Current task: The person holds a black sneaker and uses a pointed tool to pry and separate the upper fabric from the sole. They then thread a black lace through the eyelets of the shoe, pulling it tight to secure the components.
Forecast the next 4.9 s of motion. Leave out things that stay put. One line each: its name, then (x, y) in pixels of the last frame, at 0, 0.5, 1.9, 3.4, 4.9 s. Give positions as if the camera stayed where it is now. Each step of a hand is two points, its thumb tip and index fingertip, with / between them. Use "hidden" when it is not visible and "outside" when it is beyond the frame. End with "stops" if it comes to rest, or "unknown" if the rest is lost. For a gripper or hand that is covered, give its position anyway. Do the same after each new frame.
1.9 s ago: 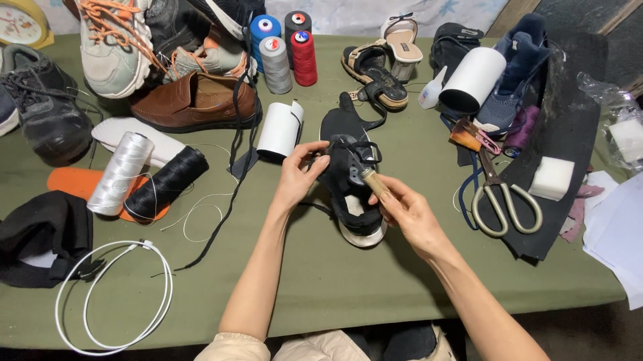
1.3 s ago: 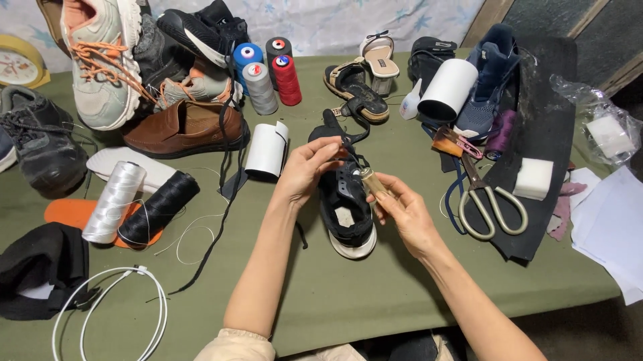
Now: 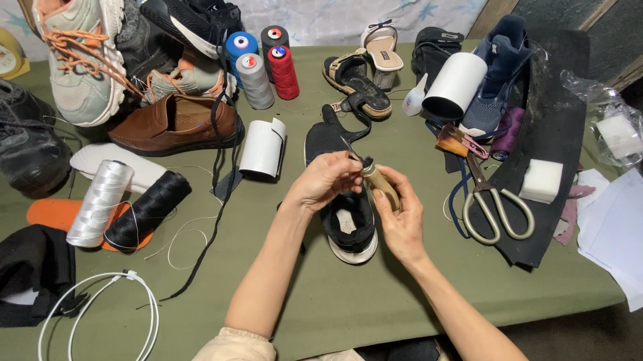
awl with wooden handle: (375, 178) (380, 186) (376, 197) (361, 207) (377, 200)
black shoelace: (360, 163) (358, 163) (357, 166) (344, 165) (340, 168)
left hand: (360, 165)/(361, 168) (359, 162)/(360, 162) (357, 172)/(358, 169) (332, 170)/(332, 170) (333, 181)/(335, 182)
right hand: (379, 190)/(383, 166) (384, 197)/(384, 175) (373, 211)/(386, 189) (358, 206)/(351, 175) (358, 197)/(361, 172)

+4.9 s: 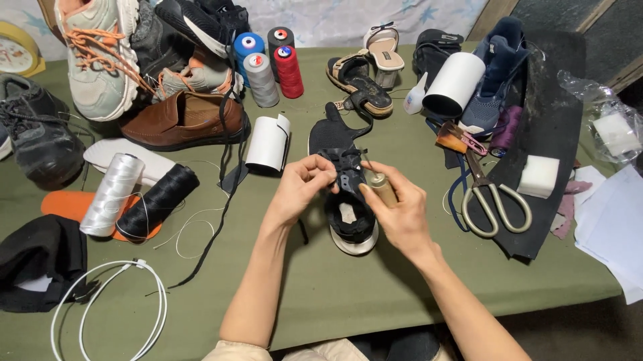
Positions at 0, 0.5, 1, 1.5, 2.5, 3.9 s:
awl with wooden handle: (378, 183) (372, 181) (373, 178) (451, 151) (427, 167) (446, 192)
black shoelace: (344, 161) (345, 171) (348, 178) (372, 156) (340, 158) (312, 158)
left hand: (336, 173)/(338, 174) (343, 181)/(345, 177) (347, 186)/(349, 178) (312, 167)/(310, 154) (305, 162)/(307, 160) (276, 154)/(275, 135)
right hand: (360, 188)/(364, 163) (358, 183)/(357, 179) (361, 184)/(358, 182) (437, 151)/(436, 144) (419, 171)/(423, 164) (333, 169)/(334, 167)

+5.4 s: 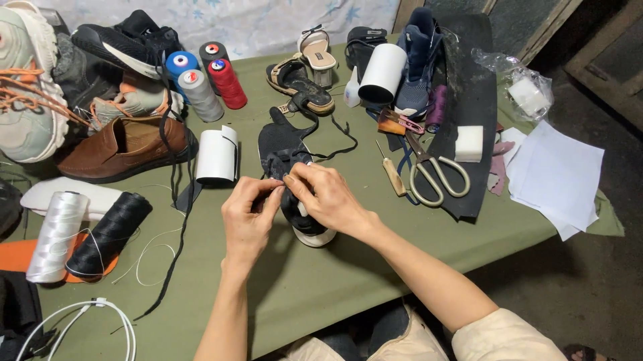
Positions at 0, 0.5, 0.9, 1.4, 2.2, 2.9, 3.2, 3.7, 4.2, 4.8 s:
black sneaker with white sole: (294, 185) (294, 184) (297, 182) (297, 181) (295, 181) (294, 180) (297, 182) (295, 177) (296, 181) (283, 159)
black shoelace: (288, 166) (287, 168) (292, 168) (287, 177) (278, 164) (268, 159) (277, 149) (292, 150) (294, 152) (295, 136)
left hand: (280, 188)/(280, 183) (280, 184)/(278, 180) (294, 185)/(294, 180) (285, 194)/(284, 189) (253, 171)/(254, 167) (235, 141)/(231, 136) (267, 127)/(266, 122) (281, 152)/(281, 155) (285, 161)/(282, 162) (292, 148)/(290, 150)
right hand: (289, 177)/(295, 190) (284, 171)/(290, 197) (293, 165)/(301, 202) (290, 182)/(293, 195) (312, 154)/(315, 146) (301, 179)/(306, 148) (305, 193)/(306, 151) (304, 193)/(301, 157) (308, 179)/(305, 154) (323, 149)/(309, 140)

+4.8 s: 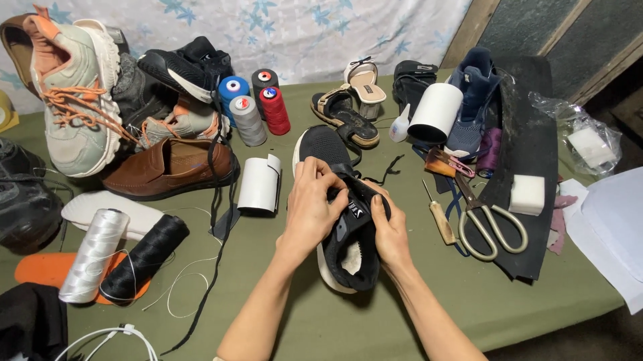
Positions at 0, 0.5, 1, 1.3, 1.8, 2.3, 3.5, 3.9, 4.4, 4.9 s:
black sneaker with white sole: (339, 209) (343, 204) (357, 195) (357, 198) (353, 199) (346, 201) (349, 194) (352, 198) (352, 201) (343, 200)
black shoelace: (348, 180) (351, 179) (365, 178) (366, 183) (365, 187) (354, 189) (350, 182) (355, 188) (356, 189) (351, 185)
left hand: (343, 192)/(341, 195) (349, 187)/(343, 188) (355, 192)/(355, 190) (355, 194)/(355, 191) (346, 198)/(349, 195) (341, 194)/(345, 193) (345, 187)/(349, 185) (353, 200)/(355, 197) (352, 200)/(354, 199) (345, 195)/(347, 194)
right hand: (376, 197)/(360, 184) (372, 205)/(359, 183) (368, 215)/(367, 186) (364, 218)/(366, 193) (352, 223)/(353, 209) (342, 223)/(340, 209) (360, 187)/(356, 186) (367, 194)/(362, 193) (363, 195)/(367, 198) (358, 189)/(362, 190)

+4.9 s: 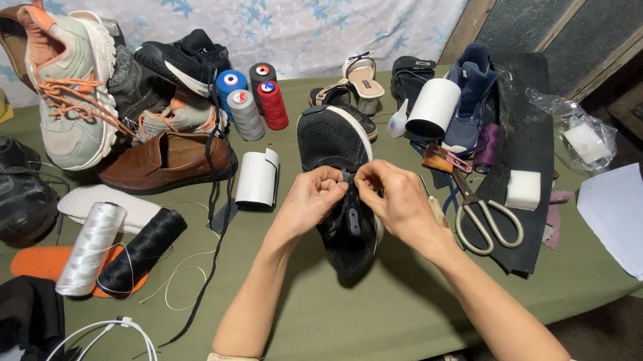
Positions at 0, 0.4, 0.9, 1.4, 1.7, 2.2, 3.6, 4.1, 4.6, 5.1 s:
left hand: (343, 188)/(345, 187) (345, 190)/(345, 186) (350, 194)/(351, 189) (347, 196)/(354, 189) (346, 196)/(353, 189) (345, 195)/(353, 185) (330, 194)/(345, 191) (319, 186)/(332, 184) (300, 177)/(317, 167) (292, 166)/(297, 146)
right hand: (356, 182)/(360, 183) (359, 184)/(355, 182) (362, 186)/(363, 188) (362, 191)/(371, 194) (359, 191)/(367, 194) (366, 187)/(367, 193) (367, 187)/(367, 188) (360, 193)/(360, 196) (360, 207)/(360, 209) (387, 188)/(382, 187)

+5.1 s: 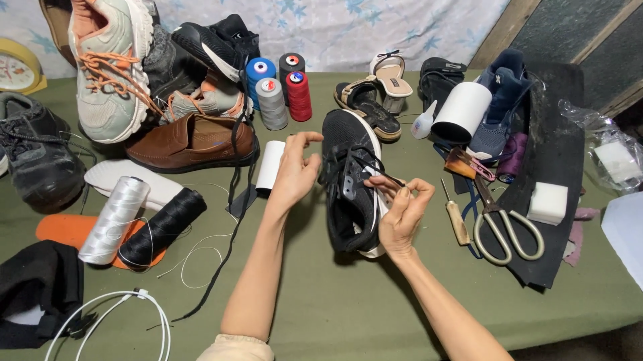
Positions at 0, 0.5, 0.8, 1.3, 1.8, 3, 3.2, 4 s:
black sneaker with white sole: (352, 185) (360, 194) (359, 195) (359, 189) (347, 189) (340, 223) (342, 228) (339, 221)
black shoelace: (374, 170) (383, 174) (384, 176) (381, 191) (381, 194) (371, 224) (372, 232) (343, 194)
left hand: (314, 158)/(321, 139) (376, 198)/(328, 160) (369, 218)/(315, 174) (345, 228)/(323, 168) (335, 222)/(317, 174) (330, 239)/(325, 199) (337, 233)/(322, 199) (340, 215)/(325, 197)
right hand: (408, 188)/(403, 187) (422, 189)/(420, 187) (427, 191)/(426, 189) (410, 191)/(409, 192) (406, 186)/(410, 183) (402, 252)/(386, 245) (404, 266)/(389, 262) (355, 185)/(357, 187)

